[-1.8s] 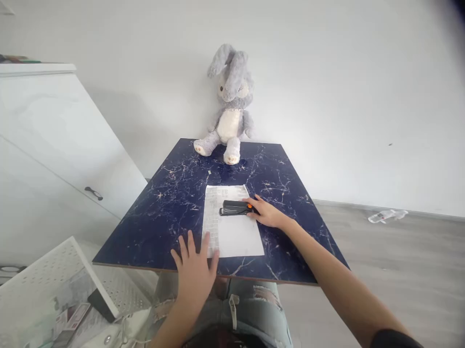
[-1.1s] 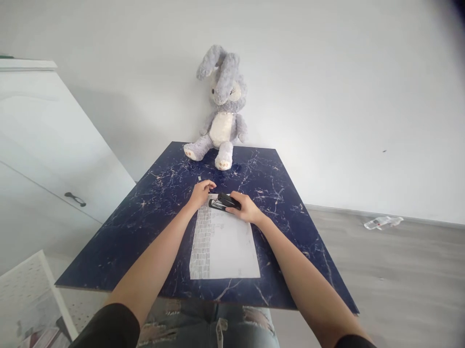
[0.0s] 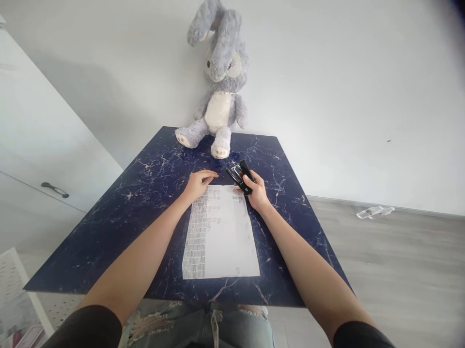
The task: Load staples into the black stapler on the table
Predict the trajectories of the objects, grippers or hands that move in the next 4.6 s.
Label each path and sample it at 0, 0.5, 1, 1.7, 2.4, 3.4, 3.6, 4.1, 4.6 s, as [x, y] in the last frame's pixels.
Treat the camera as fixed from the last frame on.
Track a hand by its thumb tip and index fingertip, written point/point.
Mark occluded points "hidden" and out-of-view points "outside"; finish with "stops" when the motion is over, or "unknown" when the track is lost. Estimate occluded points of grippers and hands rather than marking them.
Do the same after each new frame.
black stapler with orange button: [241, 178] [242, 179] [238, 182] [235, 182] [237, 181] [265, 172] [256, 175] [254, 186] [249, 190]
white printed paper sheets: [220, 231] [220, 231] [220, 231] [220, 231] [220, 231] [220, 232] [217, 226] [212, 219] [215, 223]
small silver staple strip: hidden [222, 186] [217, 179] [219, 180] [203, 171] [197, 172] stops
left hand: [215, 178]/[219, 178] [223, 190]/[224, 186] [218, 182]/[218, 179] [220, 182]/[220, 179] [200, 173]/[204, 171] [246, 207]/[244, 192] [241, 204]/[238, 187] [237, 201]/[237, 185] [241, 205]/[240, 186]
right hand: [243, 176]/[241, 175] [242, 176]/[242, 177] [236, 182]/[237, 181] [235, 182]/[235, 178] [237, 180]/[237, 177] [267, 169]/[266, 165] [257, 171]/[258, 168] [253, 189]/[253, 182] [242, 190]/[243, 189]

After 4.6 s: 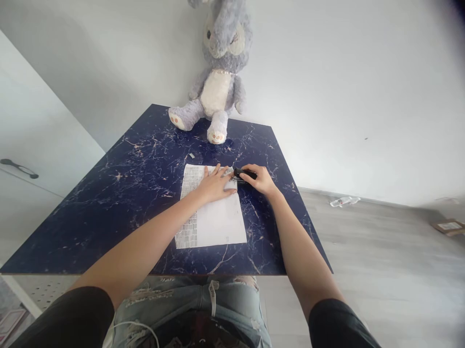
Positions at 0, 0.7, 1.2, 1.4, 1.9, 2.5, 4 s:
black stapler with orange button: [246, 175] [240, 175] [241, 179] [245, 177] [253, 175] [212, 188] [249, 205]
left hand: [236, 190]/[235, 172] [239, 191]/[238, 169] [238, 191]/[237, 167] [237, 191]/[234, 167] [237, 184]/[235, 170] [186, 152]/[192, 156] [253, 168]/[257, 168]
right hand: [239, 174]/[239, 174] [238, 164]/[240, 177] [235, 169]/[235, 172] [231, 170]/[234, 174] [255, 161]/[255, 172] [208, 192]/[214, 188] [269, 163]/[269, 171]

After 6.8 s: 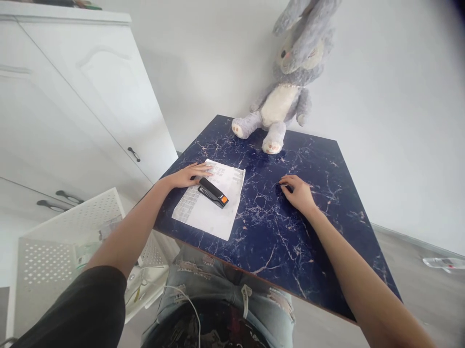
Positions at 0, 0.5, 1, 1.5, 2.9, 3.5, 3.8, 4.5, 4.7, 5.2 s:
black stapler with orange button: [213, 192] [213, 192] [212, 191] [245, 196] [255, 211] [259, 196] [256, 196] [263, 191] stops
white printed paper sheets: [212, 198] [209, 198] [209, 198] [210, 196] [233, 202] [252, 209] stops
left hand: [203, 180]/[213, 175] [203, 181]/[209, 182] [203, 180]/[208, 181] [206, 180]/[208, 182] [233, 172]/[237, 171] [247, 184]/[254, 182] [249, 178]/[254, 181] [251, 169]/[257, 172] stops
right hand: [284, 186]/[279, 185] [235, 159]/[232, 157] [213, 201]/[211, 195] [248, 202]/[249, 198] [259, 217]/[254, 211] [262, 195]/[264, 195] [259, 202]/[265, 198] [282, 190]/[274, 182] [283, 193]/[273, 185] [279, 194]/[271, 189]

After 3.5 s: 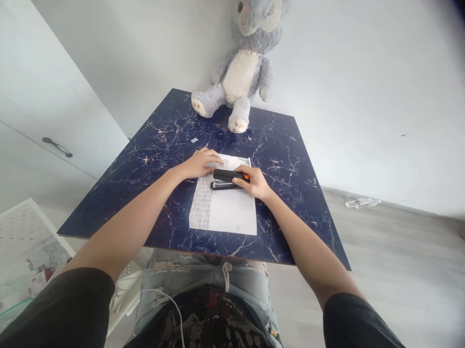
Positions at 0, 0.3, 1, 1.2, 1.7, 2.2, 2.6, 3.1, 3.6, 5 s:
black stapler with orange button: [230, 180] [227, 181] [234, 174] [233, 174] [233, 173] [233, 173] [234, 161] [231, 163] [231, 167] [233, 170]
left hand: [217, 169]/[223, 166] [218, 163]/[223, 166] [217, 152]/[224, 156] [218, 152]/[225, 157] [217, 149]/[224, 157] [217, 149]/[224, 156] [213, 140]/[222, 153] [219, 154]/[221, 156] [219, 156]/[221, 155] [217, 154]/[217, 144]
right hand: [232, 179]/[234, 179] [230, 186]/[236, 182] [251, 171]/[242, 164] [252, 173]/[242, 167] [249, 175]/[240, 171] [235, 180]/[233, 171] [244, 168]/[239, 157] [245, 169]/[233, 161] [237, 176]/[226, 172] [234, 173]/[235, 164]

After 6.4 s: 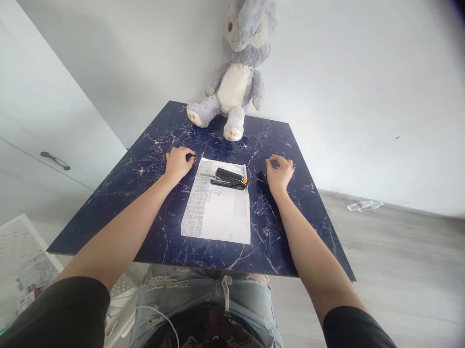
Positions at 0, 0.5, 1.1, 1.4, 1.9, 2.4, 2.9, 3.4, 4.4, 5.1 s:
small silver staple strip: hidden [201, 151] [192, 142] [195, 146] [205, 159] hidden hidden hidden hidden hidden
left hand: [193, 157]/[196, 156] [201, 153]/[199, 149] [192, 140]/[191, 141] [195, 143]/[196, 143] [210, 165]/[209, 161] [215, 178]/[215, 176] stops
right hand: [269, 160]/[268, 161] [267, 161]/[267, 159] [230, 185]/[228, 172] stops

